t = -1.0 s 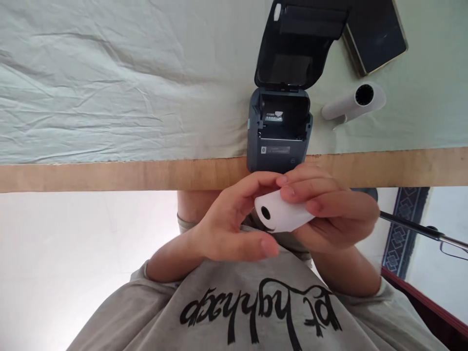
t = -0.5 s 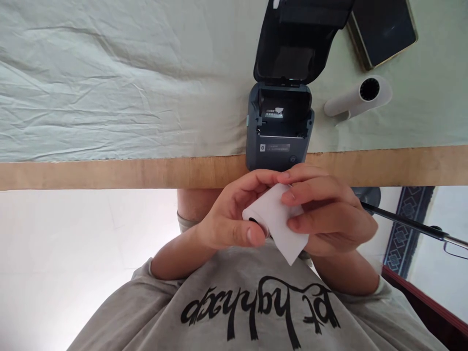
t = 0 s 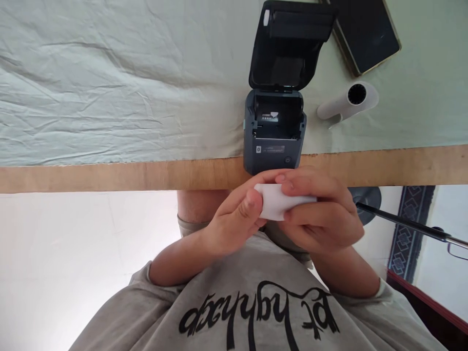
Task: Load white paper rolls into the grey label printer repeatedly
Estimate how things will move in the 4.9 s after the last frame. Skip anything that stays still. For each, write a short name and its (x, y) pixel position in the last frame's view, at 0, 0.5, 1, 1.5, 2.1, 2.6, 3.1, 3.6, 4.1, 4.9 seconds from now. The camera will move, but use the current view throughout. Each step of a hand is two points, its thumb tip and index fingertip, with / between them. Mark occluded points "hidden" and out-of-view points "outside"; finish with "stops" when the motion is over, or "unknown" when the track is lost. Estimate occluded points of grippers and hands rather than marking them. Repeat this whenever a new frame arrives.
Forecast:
grey label printer: (275, 129) (278, 124) (270, 122) (273, 123) (274, 127) (270, 121) (277, 129) stops
white paper roll with narrow core: (282, 202) (296, 111) (283, 108) (279, 118) (276, 133) (273, 141) (275, 150) stops
left hand: (256, 191)/(300, 184) (263, 126)/(261, 97) (266, 129)/(263, 93) (263, 127)/(265, 89) (270, 147)/(257, 95) (267, 151)/(250, 85) (256, 123)/(264, 92) (259, 121)/(262, 91) stops
right hand: (271, 204)/(282, 220) (290, 121)/(300, 122) (282, 110)/(284, 112) (285, 120)/(284, 121) (325, 108)/(341, 56) (340, 111)/(357, 46) (293, 115)/(316, 134) (286, 127)/(323, 141) (297, 130)/(303, 134) (309, 125)/(305, 139)

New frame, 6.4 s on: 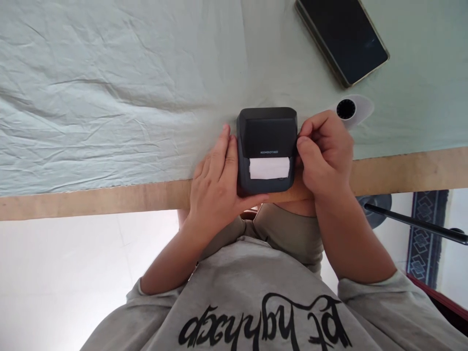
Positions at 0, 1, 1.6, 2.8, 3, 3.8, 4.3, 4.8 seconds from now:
white paper roll with narrow core: (269, 169) (269, 169) (269, 169) (281, 138) (437, 157) (395, 106) stops
white paper roll with wide black core: (348, 111) (348, 111) (348, 111) (348, 111) (348, 111) (348, 111) (337, 114) (334, 110)
left hand: (273, 200)/(245, 132) (273, 192)/(245, 134) (258, 176)/(239, 138) (232, 191)/(242, 138) (230, 191)/(240, 139) (254, 188)/(242, 139) stops
right hand: (294, 132)/(298, 144) (287, 143)/(301, 149) (293, 136)/(317, 146) (280, 149)/(298, 118) outside/(437, 88) (355, 125)/(395, 94) (314, 130)/(342, 85) (314, 128)/(356, 88)

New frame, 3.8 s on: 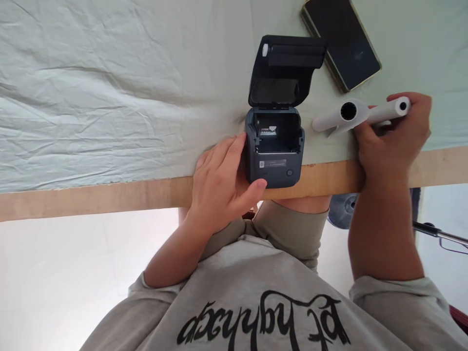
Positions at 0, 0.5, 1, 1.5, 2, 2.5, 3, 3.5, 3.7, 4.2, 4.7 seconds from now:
white paper roll with narrow core: (386, 111) (395, 106) stops
white paper roll with wide black core: (339, 116) (340, 115) (336, 111) (329, 113) (279, 120) (276, 134) (279, 143) (280, 145) (280, 147) (283, 160) (283, 160)
left hand: (269, 182)/(252, 136) (267, 180)/(250, 134) (269, 181)/(249, 136) (270, 181)/(250, 136) (270, 181)/(252, 133) (267, 177)/(250, 136) (282, 156)/(259, 112) (278, 162)/(252, 106) (276, 161)/(248, 101) (269, 146)/(258, 113) (256, 140)/(250, 122)
right hand: (350, 127)/(386, 101) (317, 130)/(346, 88) (317, 128)/(359, 92) (329, 123)/(329, 104) (284, 125)/(287, 129) (279, 145)/(283, 146) (277, 165)/(281, 164) (306, 122)/(314, 105) (346, 109)/(333, 96) (283, 128)/(290, 108) (277, 140)/(272, 108)

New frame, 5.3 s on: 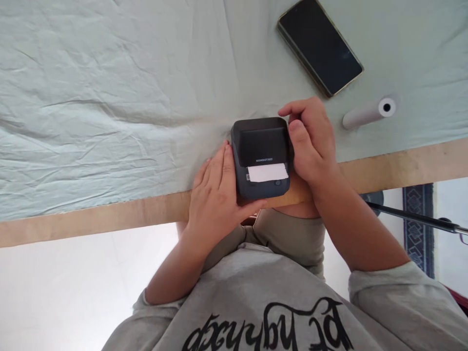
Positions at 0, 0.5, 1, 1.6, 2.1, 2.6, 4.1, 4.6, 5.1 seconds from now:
grey label printer: (261, 158) (259, 161) (261, 160) (260, 148) (262, 149) (261, 149) (256, 146) (259, 147) (261, 144)
white paper roll with wide black core: (268, 173) (268, 173) (268, 173) (268, 173) (268, 173) (268, 173) hidden (312, 122) (312, 122)
left hand: (269, 198)/(235, 143) (268, 200)/(235, 146) (271, 199)/(240, 145) (270, 190)/(239, 135) (266, 187)/(239, 136) (261, 180)/(236, 138) (236, 189)/(240, 138) (240, 184)/(241, 137) (240, 182)/(243, 134)
right hand: (293, 121)/(272, 119) (281, 136)/(262, 122) (277, 144)/(264, 120) (284, 123)/(265, 104) (284, 123)/(270, 107) (270, 149)/(284, 110) unknown

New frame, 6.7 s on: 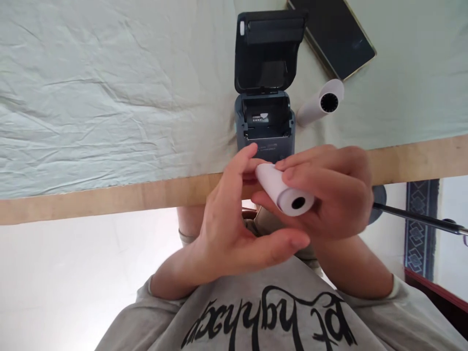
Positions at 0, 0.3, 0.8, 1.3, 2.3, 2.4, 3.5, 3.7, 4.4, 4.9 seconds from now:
white paper roll with narrow core: (284, 188) (256, 191) (258, 185) (259, 196) (280, 190) (279, 185) (263, 109) (265, 107) (263, 131) (265, 136)
left hand: (304, 241)/(267, 144) (282, 218)/(261, 153) (270, 220)/(252, 149) (287, 246)/(275, 164) (279, 210)/(285, 185) (279, 208)/(280, 183) (259, 153)/(243, 120) (258, 153)/(242, 121) (254, 147)/(244, 121) (256, 152)/(242, 120)
right hand: (265, 186)/(267, 197) (260, 195)/(261, 194) (277, 200)/(290, 218) (269, 225)/(270, 229) (275, 204)/(284, 192) (272, 198)/(284, 185) (269, 116)/(274, 117) (268, 115)/(269, 111) (274, 140)/(274, 150) (288, 104)/(291, 62)

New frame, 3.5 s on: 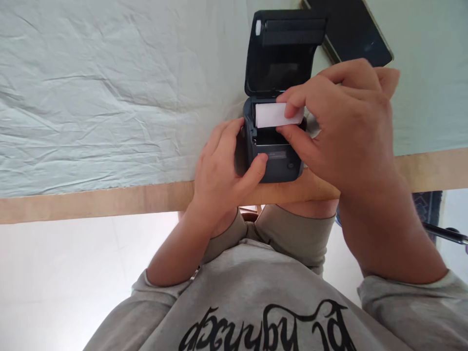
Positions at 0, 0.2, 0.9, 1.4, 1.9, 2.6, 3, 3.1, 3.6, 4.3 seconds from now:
white paper roll with narrow core: (279, 115) (279, 112) (276, 137) (277, 142) (280, 155) stops
left hand: (269, 160)/(255, 125) (268, 159)/(253, 125) (267, 155)/(256, 125) (266, 158)/(253, 124) (267, 161)/(254, 124) (274, 166)/(272, 123) (271, 154)/(264, 123) (272, 154)/(264, 123) (274, 185)/(254, 123) (276, 182)/(255, 122)
right hand: (282, 121)/(288, 123) (280, 120)/(283, 116) (287, 146)/(287, 158) (307, 110)/(314, 66) (352, 159)/(342, 144) (305, 148)/(286, 128) (310, 148)/(287, 135) (314, 149)/(286, 134) (310, 148)/(305, 159) (306, 135)/(321, 162)

